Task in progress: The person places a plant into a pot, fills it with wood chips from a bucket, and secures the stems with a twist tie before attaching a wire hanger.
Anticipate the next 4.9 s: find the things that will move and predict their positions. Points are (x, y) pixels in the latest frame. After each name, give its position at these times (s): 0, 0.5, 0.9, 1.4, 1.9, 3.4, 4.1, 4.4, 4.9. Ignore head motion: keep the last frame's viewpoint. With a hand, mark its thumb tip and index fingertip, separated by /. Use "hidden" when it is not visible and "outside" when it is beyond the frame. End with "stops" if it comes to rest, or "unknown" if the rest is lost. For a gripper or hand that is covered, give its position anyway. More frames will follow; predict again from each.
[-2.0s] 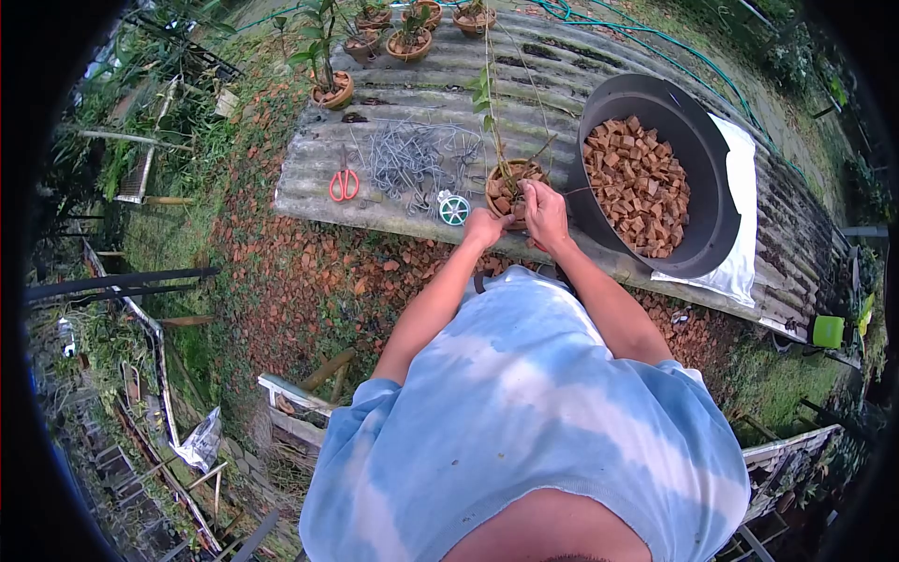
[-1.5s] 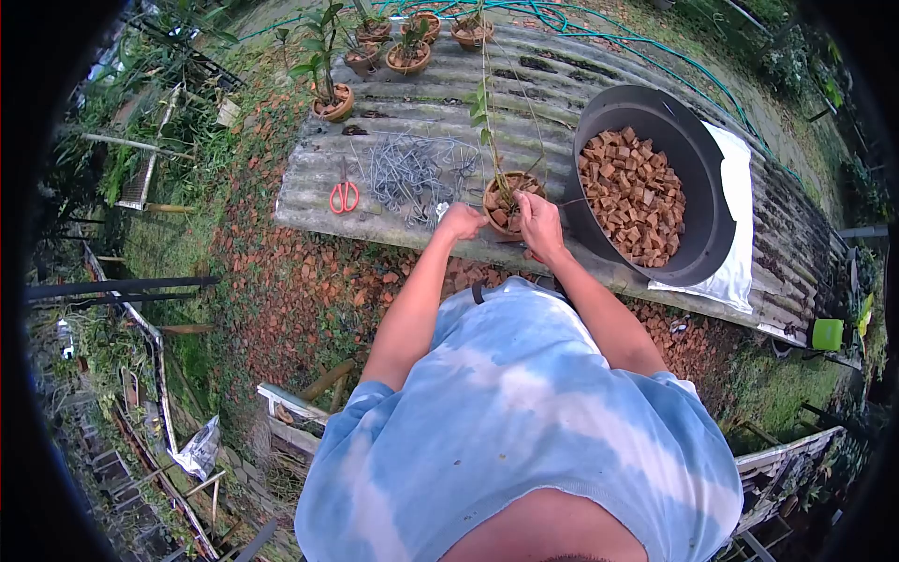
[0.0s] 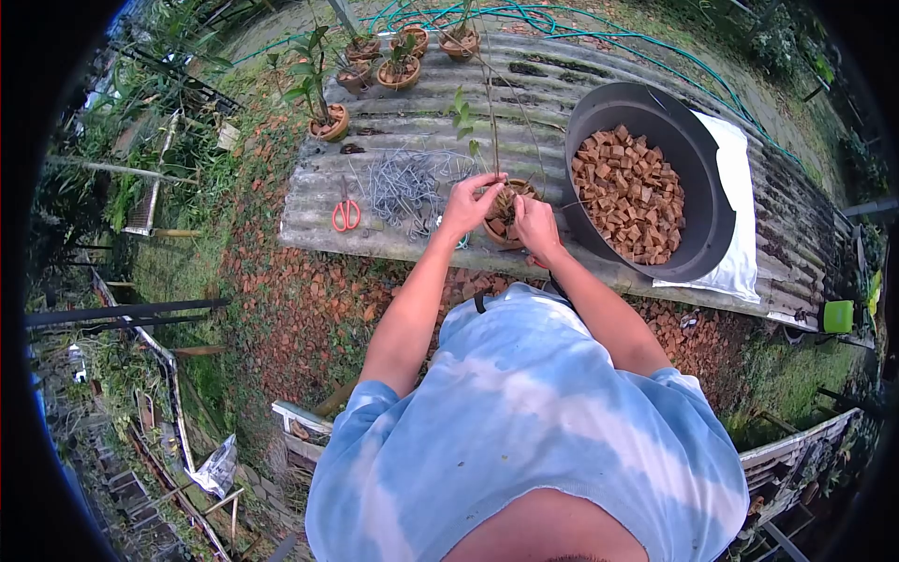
left hand: (500, 187)/(503, 178) (498, 194)/(504, 184) (502, 195)/(508, 188) (510, 195)/(513, 187) (508, 199)/(509, 193) (508, 204)/(511, 195) (476, 196)/(476, 189) (475, 231)/(474, 226) (473, 223)/(468, 214)
right hand: (516, 195)/(517, 206) (516, 195)/(516, 203) (517, 194)/(517, 202) (515, 200)/(521, 211) (523, 196)/(519, 189) (516, 202)/(524, 193) (531, 215)/(537, 211) (531, 239)/(535, 246) (545, 235)/(550, 225)

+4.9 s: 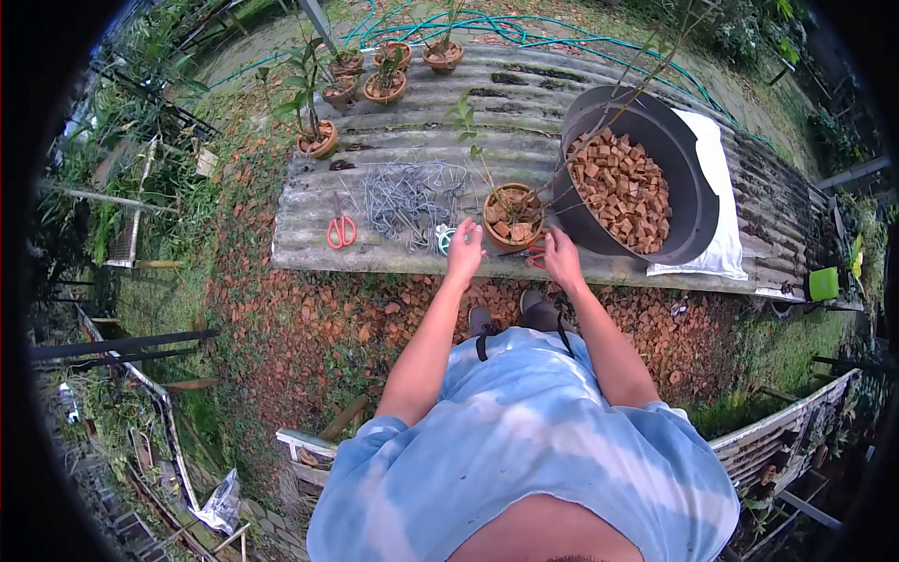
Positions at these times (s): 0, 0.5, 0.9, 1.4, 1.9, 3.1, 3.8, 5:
terracotta pot with long-stemmed plant: (513, 215) (518, 215) (519, 214) (518, 214) (518, 209) (508, 186) (484, 126) (528, 64)
left hand: (479, 228)/(471, 220) (484, 215)/(478, 209) (482, 210)/(479, 210) (485, 210)/(481, 209) (486, 204)/(485, 204) (473, 190)/(472, 193) (465, 132)/(466, 140) (506, 69)/(506, 77)
right hand: (549, 234)/(551, 224) (546, 223)/(541, 211) (543, 216)/(537, 206) (540, 214)/(538, 203) (541, 209)/(538, 203) (536, 173)/(532, 163) (524, 122)/(523, 123) (558, 75)/(553, 78)

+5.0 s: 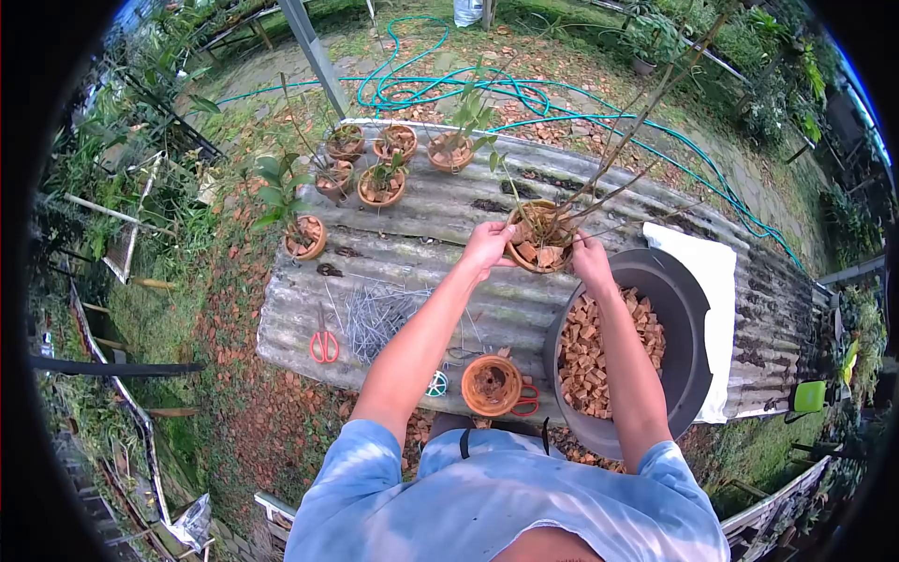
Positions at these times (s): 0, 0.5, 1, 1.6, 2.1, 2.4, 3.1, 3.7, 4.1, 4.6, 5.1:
terracotta pot with long-stemmed plant: (539, 236) (597, 214) (626, 209) (657, 212) (604, 179) (567, 178) (528, 168) (508, 157) stops
left hand: (513, 226)/(513, 229) (575, 201)/(572, 207) (609, 192)/(605, 199) (639, 192)/(634, 199) (584, 165)/(582, 173) (548, 165)/(547, 171) (509, 159)/(509, 161) (485, 155)/(485, 154) (481, 152)/(480, 150) (487, 159)/(486, 156) (489, 162)/(487, 158)
right hand: (574, 233)/(567, 231) (627, 215)/(616, 219) (652, 212)/(640, 213) (679, 218)/(667, 221) (627, 186)/(618, 185) (588, 187)/(581, 184) (546, 173)/(542, 169) (527, 160)/(523, 154) (524, 160)/(522, 152) stops

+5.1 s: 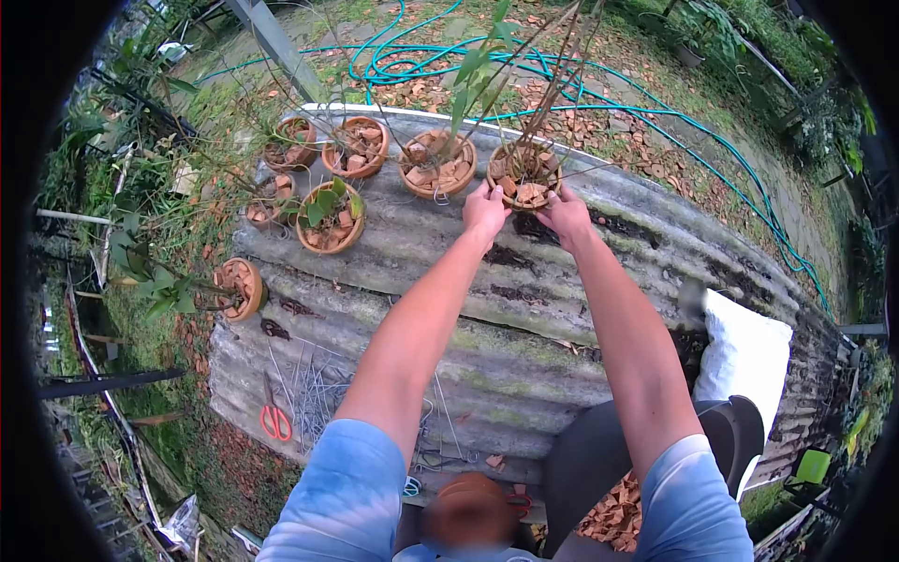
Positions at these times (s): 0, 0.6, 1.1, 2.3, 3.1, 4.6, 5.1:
left hand: (500, 185)/(497, 175) (483, 239)/(478, 233) (442, 201)/(427, 196) (428, 195)/(425, 194) (424, 182)/(420, 179) (427, 198)/(425, 182) (423, 199)/(424, 185)
right hand: (549, 192)/(549, 179) (525, 242)/(535, 240) (462, 227)/(466, 225) (448, 192)/(450, 185) (443, 199)/(449, 187) (432, 189)/(454, 184) (431, 189)/(450, 187)

